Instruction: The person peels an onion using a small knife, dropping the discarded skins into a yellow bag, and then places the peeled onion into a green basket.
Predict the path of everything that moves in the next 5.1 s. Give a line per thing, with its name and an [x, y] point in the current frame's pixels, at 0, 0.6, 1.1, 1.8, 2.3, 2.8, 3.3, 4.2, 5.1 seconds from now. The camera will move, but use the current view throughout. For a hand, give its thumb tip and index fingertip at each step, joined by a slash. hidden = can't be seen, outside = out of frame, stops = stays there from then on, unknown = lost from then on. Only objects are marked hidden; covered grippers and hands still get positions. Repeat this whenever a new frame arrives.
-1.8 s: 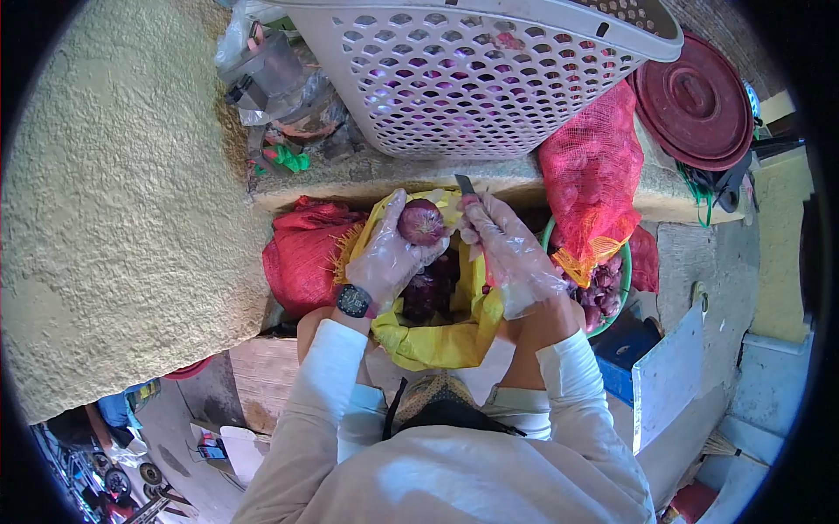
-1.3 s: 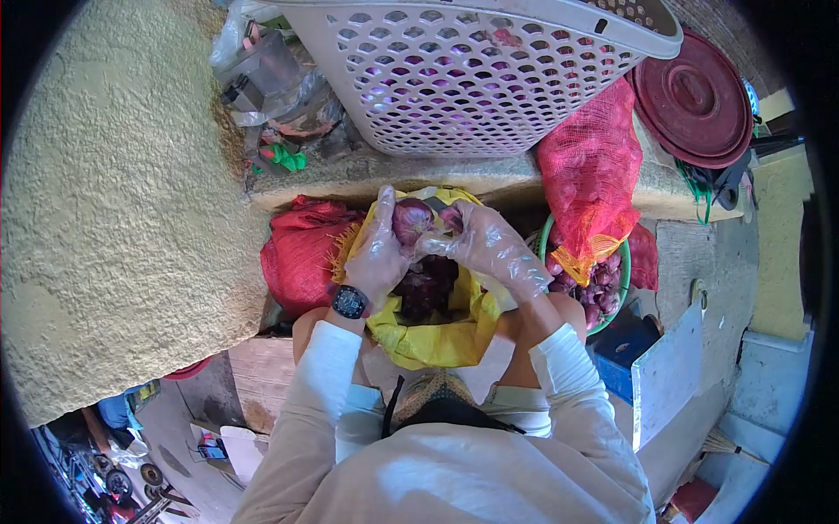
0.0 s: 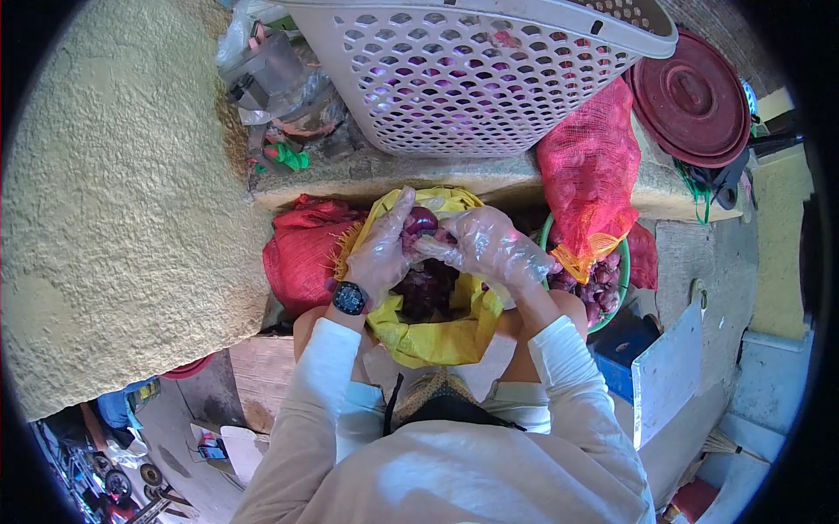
red onion: [419, 227] [416, 231] [413, 227] [419, 220] [394, 223] [407, 236] [410, 228] [414, 237] [381, 222]
small knife with pink handle: [447, 236] [443, 239] [455, 228] [448, 234] [441, 259] [439, 234] [446, 235] [444, 243] [437, 267]
left hand: [404, 192]/[423, 207] [401, 194]/[422, 209] [397, 195]/[425, 200] [393, 196]/[420, 193] [367, 190]/[400, 193] [378, 213]/[411, 213] [416, 228]/[402, 200] [397, 210]/[420, 214] [371, 197]/[388, 189]
right hand: [421, 246]/[440, 238] [423, 262]/[445, 248] [431, 258]/[458, 235] [424, 245]/[449, 243] [431, 289]/[452, 259] [420, 272]/[441, 238] [420, 262]/[440, 244] [424, 273]/[446, 252] [419, 291]/[443, 274]

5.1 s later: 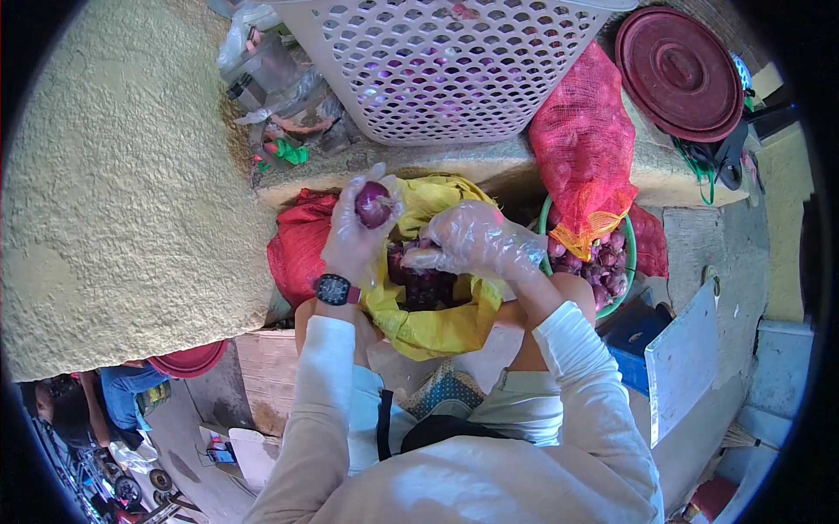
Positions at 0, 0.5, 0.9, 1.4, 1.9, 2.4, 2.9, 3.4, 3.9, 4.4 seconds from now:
red onion: [374, 204] [371, 207] [393, 208] [396, 201] [406, 202] [405, 198] [406, 196] [407, 196] [397, 194] [404, 197]
small knife with pink handle: [427, 242] [429, 237] [432, 201] [435, 204] [445, 194] [441, 208] [442, 189] [438, 195] [435, 213] [438, 193]
left hand: [362, 179]/[380, 173] [348, 182]/[370, 174] [376, 192]/[392, 187] [369, 178]/[398, 174] [396, 180]/[415, 168] [384, 172]/[413, 172] [393, 169]/[409, 170] [390, 168]/[412, 166] [382, 166]/[408, 161] [391, 172]/[408, 171]
right hand: [409, 264]/[435, 251] [419, 264]/[445, 240] [407, 236]/[432, 205] [410, 212]/[434, 220] [418, 223]/[446, 203] [415, 225]/[442, 217] [412, 216]/[444, 208] [410, 214]/[440, 208] [414, 231]/[443, 223] [414, 218]/[440, 199]

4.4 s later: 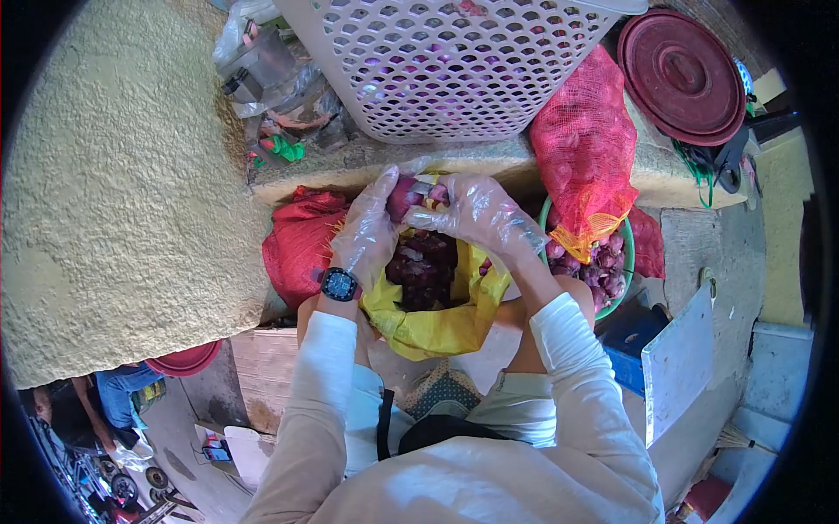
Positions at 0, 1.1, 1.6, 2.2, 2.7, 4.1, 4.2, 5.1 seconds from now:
red onion: [404, 196] [391, 197] [401, 194] [389, 192] [384, 191] [406, 203] stops
small knife with pink handle: [439, 194] [441, 188] [439, 195] [441, 173] [449, 169] [433, 201] stops
left hand: [391, 171]/[408, 170] [365, 163]/[401, 177] [382, 167]/[417, 176] [368, 170]/[389, 178] [361, 162]/[387, 163] [422, 216]/[403, 187] [430, 223]/[400, 184] [395, 178]/[418, 172]
right hand: [414, 219]/[440, 200] [420, 219]/[442, 191] [424, 218]/[440, 194] [432, 173]/[446, 180] [440, 171]/[441, 167] [410, 235]/[437, 205] stops

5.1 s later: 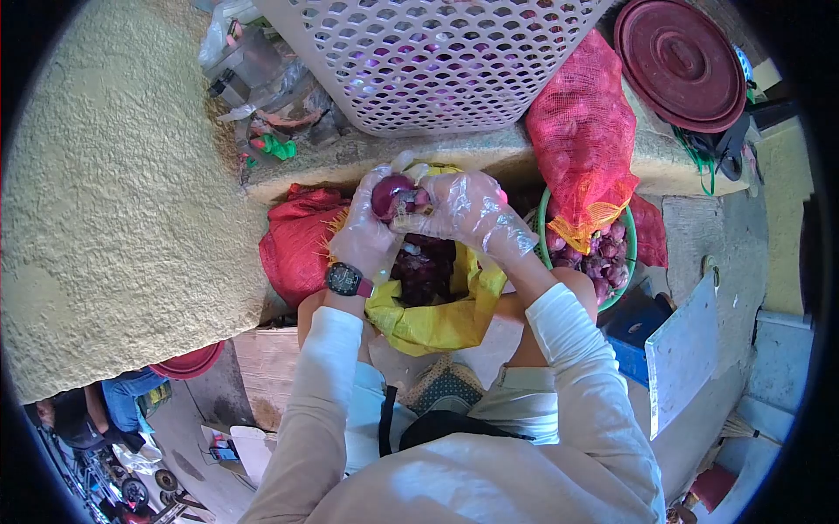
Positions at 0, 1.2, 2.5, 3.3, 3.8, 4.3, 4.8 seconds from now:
left hand: [387, 173]/[410, 166] [363, 170]/[378, 160] [389, 185]/[394, 176] [373, 174]/[388, 175] [349, 173]/[372, 161] [363, 170]/[382, 159] [371, 164]/[399, 156]
right hand: [398, 230]/[428, 203] [392, 227]/[416, 208] [398, 216]/[410, 194] [393, 217]/[410, 202] [388, 203]/[415, 218] [392, 216]/[415, 205] [401, 205]/[425, 200]

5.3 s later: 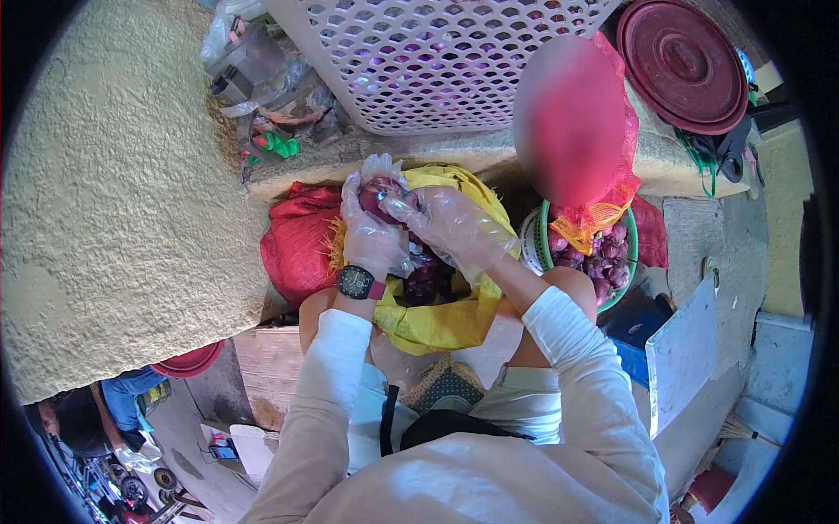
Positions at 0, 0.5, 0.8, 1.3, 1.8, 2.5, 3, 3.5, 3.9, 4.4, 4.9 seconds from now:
red onion: [381, 198] [399, 199] [385, 198] [355, 189] [366, 182] [393, 191] [379, 168] [389, 166] [395, 168] [397, 173] [409, 176]
small knife with pink handle: [410, 200] [426, 198] [414, 201] [443, 205] [437, 209] [436, 182] [442, 159] [444, 158] [442, 158] [441, 156] [448, 200]
left hand: [352, 177]/[373, 164] [374, 168]/[396, 161] [354, 168]/[378, 155] [329, 170]/[347, 151] [335, 160]/[365, 148] [364, 156]/[408, 169] [400, 175]/[376, 137] [416, 191]/[384, 134] [424, 194]/[389, 133] [414, 198]/[390, 137] [431, 202]/[397, 142]
right hand: [386, 208]/[414, 222] [402, 210]/[421, 200] [392, 212]/[412, 214] [419, 215]/[452, 214] [423, 238]/[450, 214] [415, 215]/[436, 189] [414, 170]/[434, 180] [419, 161]/[431, 174] [419, 156]/[421, 175] [421, 151]/[428, 173] [430, 150]/[413, 172]

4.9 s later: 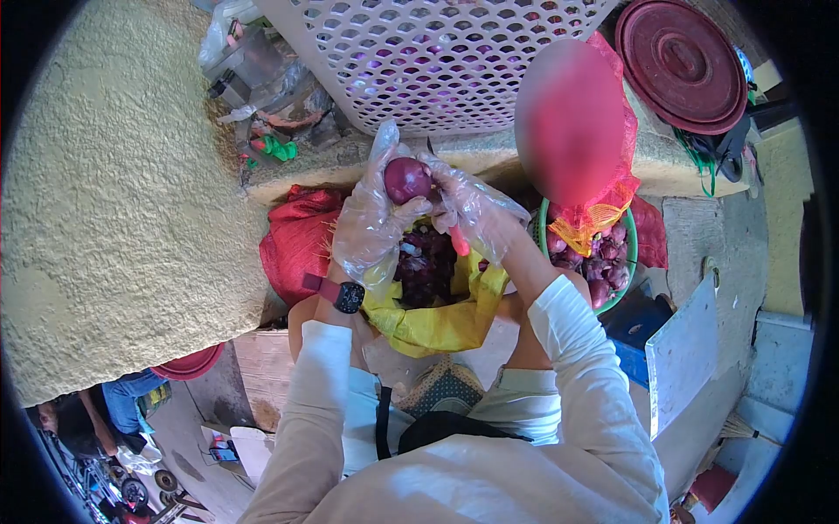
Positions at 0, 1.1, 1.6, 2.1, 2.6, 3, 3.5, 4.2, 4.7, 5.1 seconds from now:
red onion: [406, 179] [387, 193] [395, 198] [399, 201] [405, 201] [407, 198] [392, 196] [371, 189] [385, 185] [389, 186]
small knife with pink handle: [446, 203] [461, 240] [445, 224] [431, 223] [430, 218] [431, 213] [432, 244] [431, 175] [429, 181] [431, 183]
left hand: [428, 205]/[395, 145] [401, 207]/[376, 160] [408, 215]/[383, 162] [414, 214]/[390, 163] [419, 214]/[395, 164] [422, 211]/[393, 162] [410, 209]/[384, 168] [342, 165]/[375, 164] [361, 157]/[402, 161] [362, 158]/[404, 157]
right hand: [427, 153]/[410, 175] [456, 254]/[466, 212] [449, 258]/[462, 207] [440, 264]/[451, 209] [441, 268]/[448, 209] [442, 265]/[448, 204] [437, 280]/[439, 241] [426, 188]/[428, 183] [402, 202]/[436, 196] [406, 199]/[436, 200]

